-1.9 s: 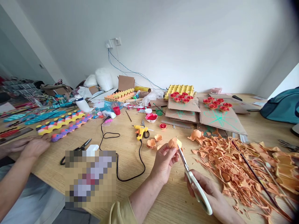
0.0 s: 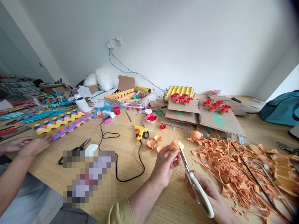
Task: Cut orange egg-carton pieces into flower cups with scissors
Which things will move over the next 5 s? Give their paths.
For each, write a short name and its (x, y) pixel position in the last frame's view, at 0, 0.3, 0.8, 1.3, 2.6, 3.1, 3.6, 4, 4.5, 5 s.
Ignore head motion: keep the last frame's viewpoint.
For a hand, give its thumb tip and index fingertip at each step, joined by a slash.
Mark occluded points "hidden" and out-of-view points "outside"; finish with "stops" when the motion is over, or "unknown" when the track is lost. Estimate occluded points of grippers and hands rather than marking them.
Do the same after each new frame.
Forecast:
white-handled scissors: (192, 178) (191, 178) (189, 180) (186, 184) (188, 179) stops
left hand: (179, 150)/(177, 152) (178, 149)/(177, 151) (181, 151)/(178, 152) (182, 151)/(178, 155) (168, 144)/(172, 147) (176, 148)/(173, 151) (178, 149)/(175, 152) (178, 150)/(175, 152) (179, 151)/(176, 152) (179, 150)/(176, 150)
right hand: (190, 183)/(186, 189) (190, 184)/(187, 191) (185, 181)/(189, 193) (182, 183)/(184, 195) (186, 185)/(184, 193) (185, 183)/(183, 190) (185, 185)/(182, 189) (185, 185)/(183, 191) (187, 185)/(185, 192) (186, 184)/(188, 194)

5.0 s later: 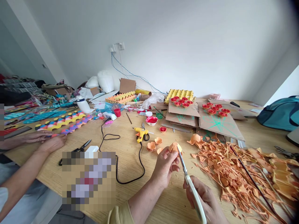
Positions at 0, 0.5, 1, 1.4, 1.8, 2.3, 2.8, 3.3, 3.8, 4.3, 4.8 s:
orange egg-carton cup: (175, 148) (174, 149) (169, 143) (170, 148) (168, 145) (172, 147) (172, 146) (173, 145) (177, 145) (178, 147) (178, 148)
left hand: (180, 152)/(177, 152) (181, 153)/(177, 155) (170, 146)/(169, 147) (168, 147)/(169, 149) (164, 145)/(165, 147) (168, 146)/(170, 152) (171, 148)/(171, 152) (174, 150)/(171, 152) (179, 152)/(177, 153) (180, 154)/(177, 155) (180, 154)/(177, 155)
right hand: (186, 187)/(188, 197) (182, 185)/(183, 198) (183, 188)/(183, 196) (186, 186)/(182, 193) (184, 187)/(181, 196) (183, 186)/(181, 194) (182, 185)/(184, 194) (183, 184)/(186, 194) (187, 187)/(190, 191) (189, 187)/(189, 187) (188, 185)/(189, 191)

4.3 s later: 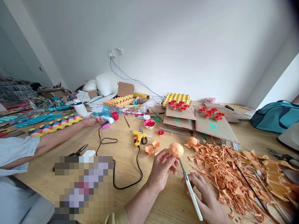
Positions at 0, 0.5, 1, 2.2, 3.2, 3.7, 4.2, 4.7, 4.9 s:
right hand: (186, 191)/(186, 191) (186, 189)/(187, 195) (186, 189)/(186, 193) (188, 191)/(188, 196) (187, 191)/(188, 200) (185, 188)/(186, 197) (184, 188)/(185, 197) (184, 188)/(187, 199) (184, 189)/(188, 200)

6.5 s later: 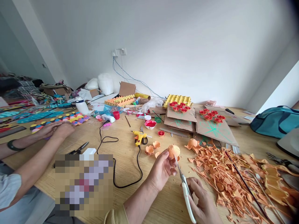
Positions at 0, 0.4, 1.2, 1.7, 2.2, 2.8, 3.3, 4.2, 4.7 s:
white-handled scissors: (185, 187) (186, 187) (187, 186) (188, 185) (188, 185) (187, 185) (187, 185) (195, 179) (210, 167)
orange egg-carton cup: (174, 152) (176, 151) (176, 152) (177, 152) (177, 152) (177, 153) (176, 153) (176, 151) (195, 171)
left hand: (168, 152)/(172, 156) (176, 156)/(173, 158) (179, 157)/(176, 161) (180, 158)/(177, 161) (180, 158)/(177, 160) (180, 158)/(177, 160) (179, 158)/(177, 160) (174, 154)/(172, 154) (193, 177)/(191, 176)
right hand: (182, 191)/(186, 199) (185, 190)/(187, 195) (185, 189)/(185, 194) (185, 188)/(185, 193) (185, 189)/(185, 194) (185, 189)/(185, 195) (185, 192)/(186, 199) (192, 181)/(191, 187) (200, 175)/(197, 168)

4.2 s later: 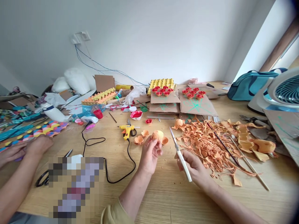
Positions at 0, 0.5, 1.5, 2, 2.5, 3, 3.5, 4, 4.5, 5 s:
white-handled scissors: (180, 156) (192, 142) (189, 143) (189, 144) (192, 142) (183, 151) (176, 159) stops
orange egg-carton cup: (158, 136) (178, 149) (162, 147) (170, 148) (173, 149) stops
orange egg-carton cup: (164, 141) (164, 141) (164, 141) (164, 141) (164, 141) (166, 141) (157, 132) (162, 134) stops
left hand: (158, 139)/(157, 140) (178, 155)/(177, 154) (162, 147)/(165, 149) (169, 153)/(169, 154) (163, 146)/(164, 143) (165, 144)/(164, 146) (154, 134)/(155, 137) (159, 137)/(159, 140) (160, 138)/(159, 141) unknown
right hand: (177, 158)/(178, 163) (184, 151)/(182, 146) (181, 151)/(181, 148) (181, 152)/(181, 149) (184, 151)/(183, 146) (179, 160)/(181, 159) (174, 162)/(177, 172) (173, 166)/(174, 172) (172, 166)/(177, 173) (173, 166)/(177, 173)

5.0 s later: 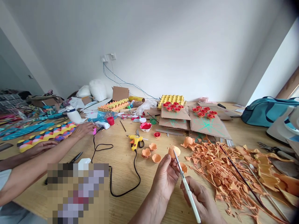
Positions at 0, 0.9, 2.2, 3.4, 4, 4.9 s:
orange egg-carton cup: (173, 152) (172, 152) (163, 149) (167, 151) (170, 153) (171, 154)
right hand: (182, 188)/(187, 198) (181, 187)/(187, 197) (184, 189)/(182, 197) stops

